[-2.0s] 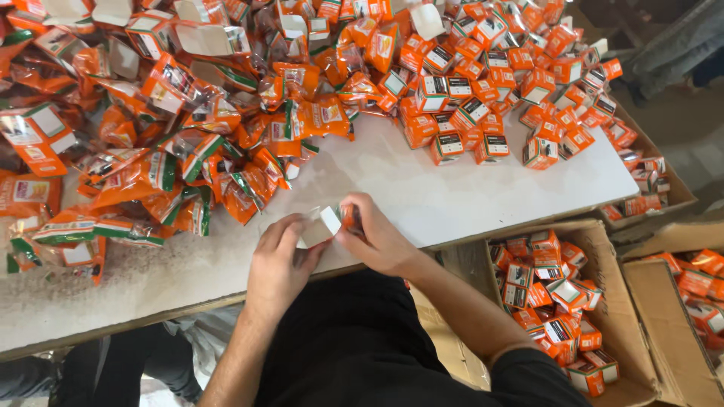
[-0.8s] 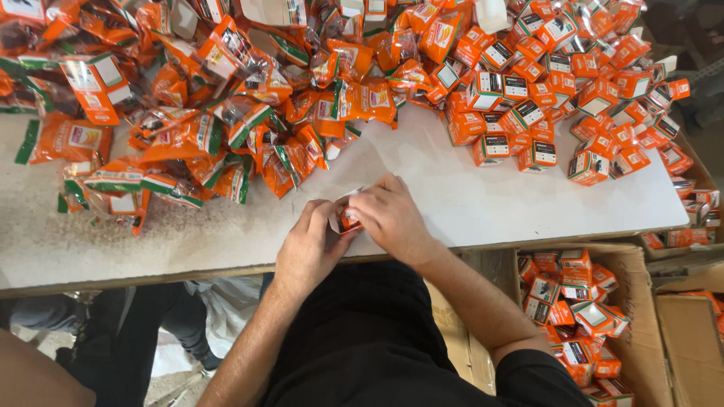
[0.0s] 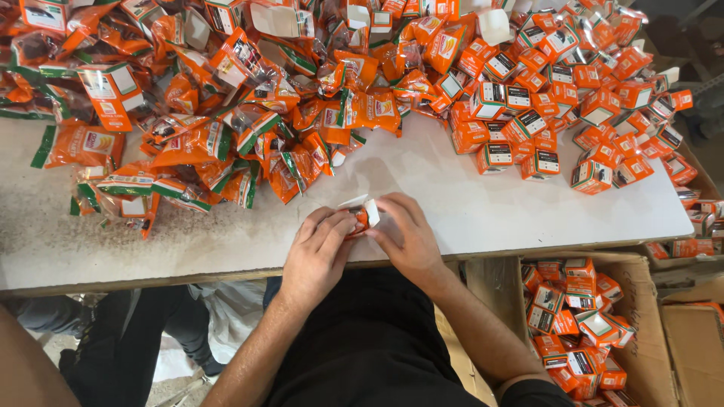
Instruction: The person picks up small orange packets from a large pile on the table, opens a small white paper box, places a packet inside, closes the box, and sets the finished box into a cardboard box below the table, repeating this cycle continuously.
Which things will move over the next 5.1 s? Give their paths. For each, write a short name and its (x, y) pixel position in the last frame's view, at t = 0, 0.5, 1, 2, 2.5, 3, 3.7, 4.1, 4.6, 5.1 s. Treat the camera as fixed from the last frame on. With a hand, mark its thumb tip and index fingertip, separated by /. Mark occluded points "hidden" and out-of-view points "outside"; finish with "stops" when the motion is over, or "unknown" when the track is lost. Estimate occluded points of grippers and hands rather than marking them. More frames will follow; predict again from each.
small orange and white box: (359, 217) (355, 218) (351, 229) (449, 149) stops
small orange and white box: hidden hidden hidden (286, 20) outside (379, 174) (358, 218) (364, 211) (355, 219) (361, 224)
orange plastic packet: (371, 110) (371, 110) (371, 110) (366, 110) (389, 239) (424, 207) (387, 213) (378, 226) (359, 223) (364, 230)
left hand: (353, 237)/(354, 217) (347, 242)/(343, 222) (348, 243)/(327, 226) (254, 89)/(239, 69) (304, 14)/(306, 8) (348, 217)/(355, 209) (331, 246)/(332, 223) (359, 238)/(351, 206) (360, 246)/(354, 200) (360, 245)/(352, 223)
right hand: (367, 231)/(372, 199) (357, 231)/(366, 208) (353, 243)/(348, 215) (383, 143)/(379, 103) (385, 239)/(385, 231) (411, 203)/(408, 197) (372, 207)/(374, 192) (381, 245)/(390, 200) (353, 240)/(358, 225) (365, 259)/(371, 215)

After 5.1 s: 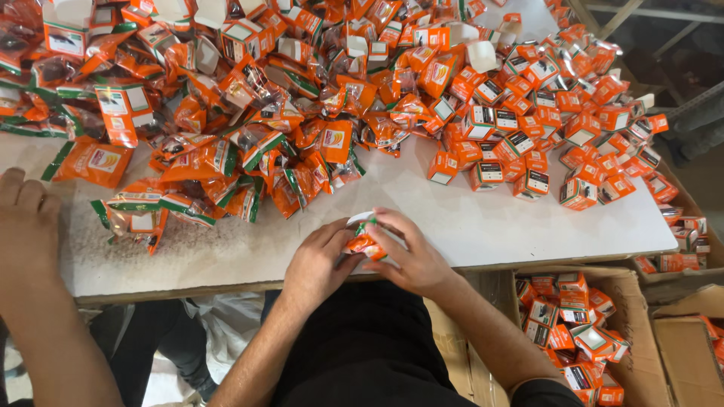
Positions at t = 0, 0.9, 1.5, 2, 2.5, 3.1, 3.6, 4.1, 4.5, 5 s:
left hand: (360, 258)/(352, 236) (361, 256)/(340, 227) (362, 250)/(357, 242) (357, 259)/(349, 227) (355, 254)/(353, 231) (359, 260)/(348, 233) (354, 260)/(355, 249) (364, 264)/(362, 258) (348, 232)/(346, 221) (344, 158)/(340, 144)
right hand: (365, 270)/(371, 227) (363, 255)/(361, 228) (372, 244)/(370, 209) (368, 259)/(364, 234) (369, 251)/(365, 236) (366, 255)/(363, 243) (370, 257)/(364, 245) (378, 266)/(369, 255) (365, 261)/(354, 224) (429, 173)/(439, 154)

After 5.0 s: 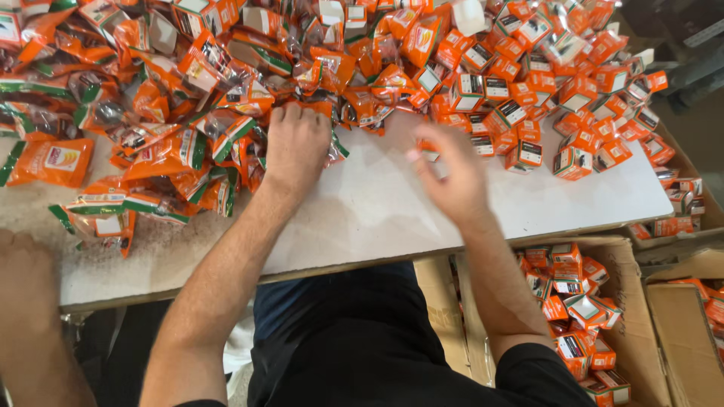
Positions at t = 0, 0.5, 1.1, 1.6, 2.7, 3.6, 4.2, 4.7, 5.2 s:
small orange and white box: hidden (206, 7) outside (354, 211) (339, 217) (339, 212) (340, 221) (342, 221) (346, 231)
orange plastic packet: (315, 113) (341, 206) (398, 216) (381, 224) (367, 231) (341, 222) (341, 227) (346, 224) hidden
orange box with open white flap: hidden hidden outside (75, 167) stops
left hand: (323, 141)/(317, 126) (312, 161)/(311, 155) outside (338, 254)/(348, 203) (344, 234)/(325, 213) (344, 242)/(331, 204) (347, 247)/(330, 223) (341, 247)/(335, 231) (343, 256)/(332, 243)
right hand: (413, 153)/(423, 132) (345, 239)/(339, 199) (380, 208)/(379, 212) (360, 230)/(363, 222) (361, 250)/(360, 211) (355, 237)/(344, 189) (344, 230)/(346, 212) (342, 243)/(344, 208) (351, 237)/(364, 207)

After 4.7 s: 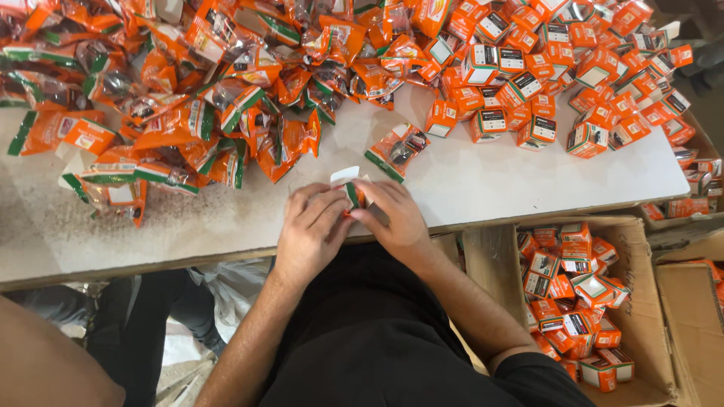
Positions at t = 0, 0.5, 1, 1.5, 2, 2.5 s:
small orange and white box: (351, 194) (354, 205) (350, 205) (404, 195) (472, 137) (472, 137)
orange and clear packet with green edge: (397, 149) (397, 149) (397, 149) (397, 149) (386, 169) hidden
left hand: (349, 219)/(344, 202) (351, 229)/(341, 215) (351, 224)/(337, 195) (353, 233)/(352, 211) (311, 189)/(304, 173) outside
right hand: (350, 215)/(353, 181) (359, 211)/(373, 181) (355, 215)/(347, 196) (401, 205)/(402, 186) (365, 171)/(376, 126) (390, 191)/(394, 184)

